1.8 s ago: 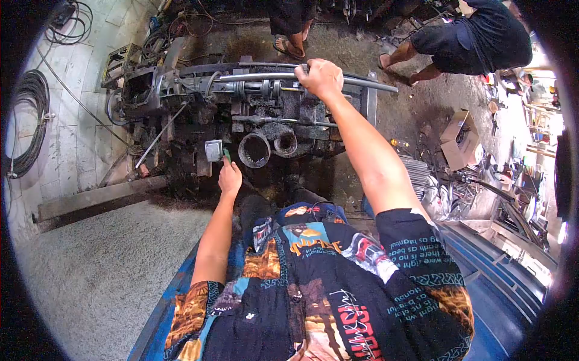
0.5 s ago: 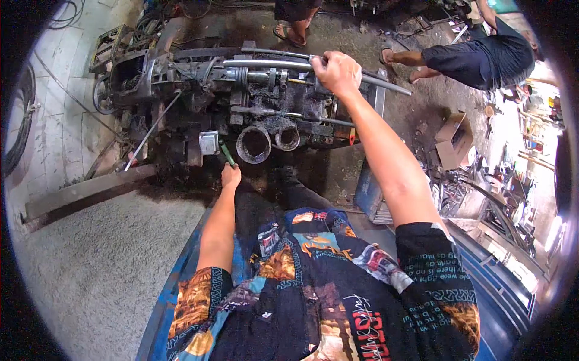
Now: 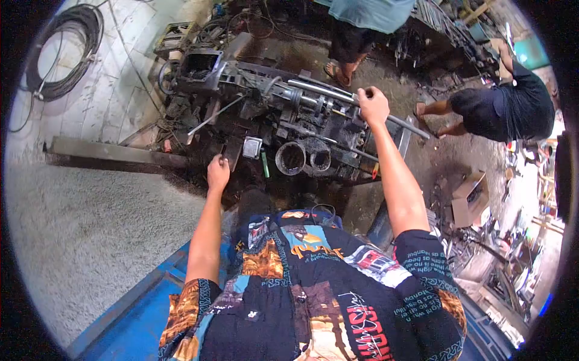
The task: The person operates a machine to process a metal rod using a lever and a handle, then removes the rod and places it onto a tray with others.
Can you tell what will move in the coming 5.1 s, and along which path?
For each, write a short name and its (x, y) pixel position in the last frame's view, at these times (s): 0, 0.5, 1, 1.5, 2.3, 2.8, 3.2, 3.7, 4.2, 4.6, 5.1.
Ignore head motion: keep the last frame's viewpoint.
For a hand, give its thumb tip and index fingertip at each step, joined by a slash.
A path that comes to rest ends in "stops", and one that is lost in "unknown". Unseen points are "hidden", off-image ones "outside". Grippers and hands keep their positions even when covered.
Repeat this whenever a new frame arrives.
thin metal lever arm: (215, 115) (215, 115) (215, 115) (173, 100) (181, 87) (196, 73) (191, 55) (199, 57) (203, 67) (215, 94) (225, 106)
left hand: (226, 159)/(221, 156) (199, 126)/(197, 122) (191, 120)/(186, 106) (177, 104)/(174, 93) (169, 69)/(160, 71) (168, 71)/(161, 74) (168, 70)/(162, 73) (169, 67)/(163, 71) (168, 69)/(163, 71) (160, 78)/(152, 79) (196, 118)/(188, 107)
right hand: (359, 91)/(365, 93) (242, 104)/(242, 115) (229, 104)/(225, 106) (189, 92)/(190, 92) (192, 87)/(188, 88) (206, 79)/(216, 86) (203, 59)/(211, 60) (212, 61)/(219, 62) (215, 75)/(223, 79) (223, 120)/(229, 121) (234, 128)/(241, 124)

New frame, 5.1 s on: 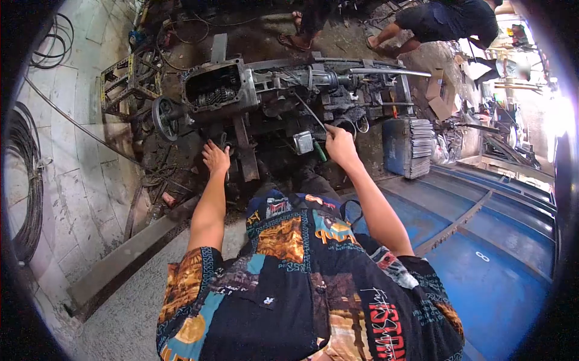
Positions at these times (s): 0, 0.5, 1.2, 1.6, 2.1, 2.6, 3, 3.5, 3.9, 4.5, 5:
green-handled lever: (320, 152) (320, 152) (320, 152) (320, 152) (320, 152) (320, 152) (320, 151) (306, 148) (307, 142) (314, 144) (315, 145)
thin metal lever arm: (313, 116) (316, 115) (317, 124) (314, 127) stops
left hand: (226, 147)/(207, 141) (228, 152)/(208, 138) (224, 146)/(206, 134) (226, 148)/(204, 135) (257, 146)/(243, 134) (318, 152)/(309, 146) (331, 150)/(323, 150) (324, 150)/(322, 155) (324, 142)/(319, 149) (332, 145)/(324, 141) (334, 148)/(324, 143)
right hand: (329, 132)/(327, 126) (328, 127)/(326, 122) (311, 117)/(315, 119) (308, 108)/(306, 118) (360, 96)/(362, 99) (397, 77)/(399, 67) (394, 76)/(393, 68) (398, 74)/(393, 68) (398, 75)/(394, 68) (400, 76)/(397, 69) (401, 75)/(400, 70)

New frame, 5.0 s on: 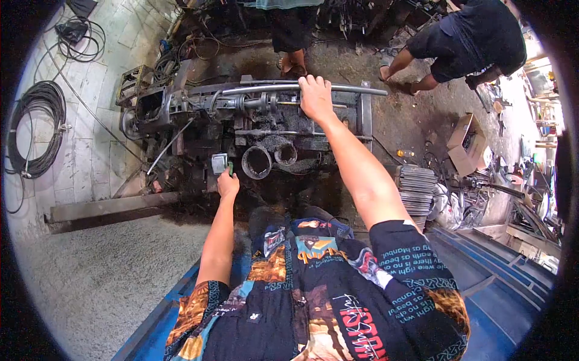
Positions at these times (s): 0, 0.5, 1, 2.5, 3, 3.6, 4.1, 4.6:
right hand: (306, 91)/(302, 83) (307, 93)/(303, 84) (309, 93)/(305, 84) (312, 92)/(310, 83) (314, 92)/(311, 83) (315, 92)/(313, 85) stops

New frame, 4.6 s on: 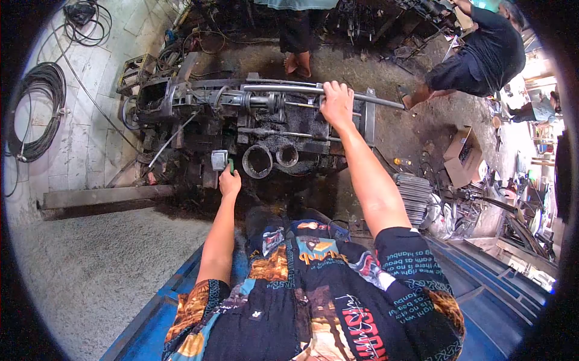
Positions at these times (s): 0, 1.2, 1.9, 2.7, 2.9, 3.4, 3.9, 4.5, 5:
long steel handle bar: (326, 91) (327, 91) (329, 91) (330, 92) (331, 91) (335, 92) (333, 93) (336, 93) (341, 94)
left hand: (236, 170)/(230, 164) (235, 170)/(230, 164) (235, 170)/(230, 163) (241, 181)/(237, 182) (243, 181)/(239, 182) (232, 174)/(225, 169) (287, 96)/(281, 81) (289, 89)/(285, 88) (291, 89)/(285, 88)
right hand: (328, 98)/(326, 89) (330, 98)/(329, 89) (333, 98)/(333, 90) (338, 100)/(340, 90) (339, 100)/(341, 91) (339, 98)/(342, 89) (381, 110)/(381, 106) (383, 107)/(387, 106) (385, 105)/(386, 103)

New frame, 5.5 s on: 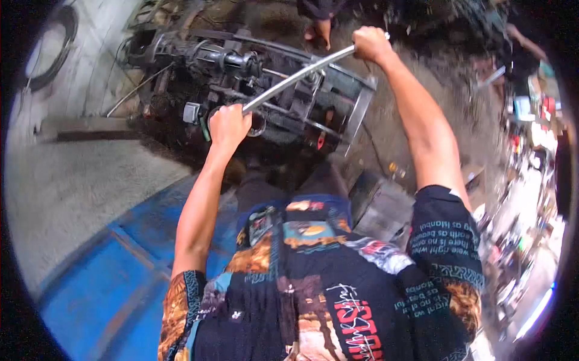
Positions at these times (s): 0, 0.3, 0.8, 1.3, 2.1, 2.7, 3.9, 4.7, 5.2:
short metal rod workpiece: (282, 76) (282, 76) (282, 76) (282, 76) (282, 76) (289, 78) (283, 131) (249, 130) (236, 90)
left hand: (249, 111)/(240, 114) (251, 115)/(239, 116) (177, 153)/(170, 134) (186, 134)/(179, 122) (193, 140)/(188, 129) (208, 146)/(199, 135) (208, 89)/(205, 71) (176, 92)/(175, 76) (168, 90)/(170, 75)
right hand: (361, 48)/(363, 47) (358, 50)/(358, 42) (281, 5)/(292, 13) (309, 104)/(321, 107) (315, 83)/(311, 68) (330, 89)/(325, 79) (288, 132)/(293, 130) (251, 128)/(254, 129) (244, 86)/(249, 80)

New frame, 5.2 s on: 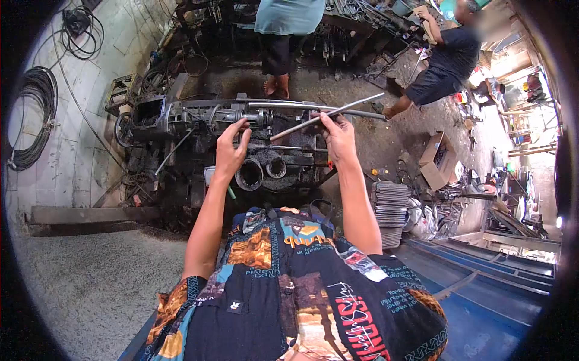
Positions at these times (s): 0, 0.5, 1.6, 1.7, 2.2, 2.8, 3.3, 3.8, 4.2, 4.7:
long steel handle bar: (318, 107) (318, 107) (318, 107) (318, 107) (320, 109) (338, 118) stops
short metal rod workpiece: (327, 116) (336, 135) (339, 143) (338, 143) (357, 147) (369, 143) (369, 142) (364, 136) (346, 128) (342, 127)
left hand: (249, 131)/(246, 120) (294, 141)/(293, 129) (309, 132)/(308, 132) (308, 131)/(307, 131) (302, 113)/(301, 98) (332, 108)/(322, 112) (334, 109)/(325, 111) (329, 111)/(323, 111) (309, 113)/(309, 101) (305, 109)/(307, 99)
right hand: (322, 116)/(320, 113) (339, 132)/(339, 134) (345, 146)/(346, 139) (342, 148)/(341, 143) (359, 150)/(360, 149) (372, 145)/(371, 143) (372, 142)/(371, 142) (364, 135)/(362, 135) (346, 130)/(347, 126) (343, 133)/(342, 125)

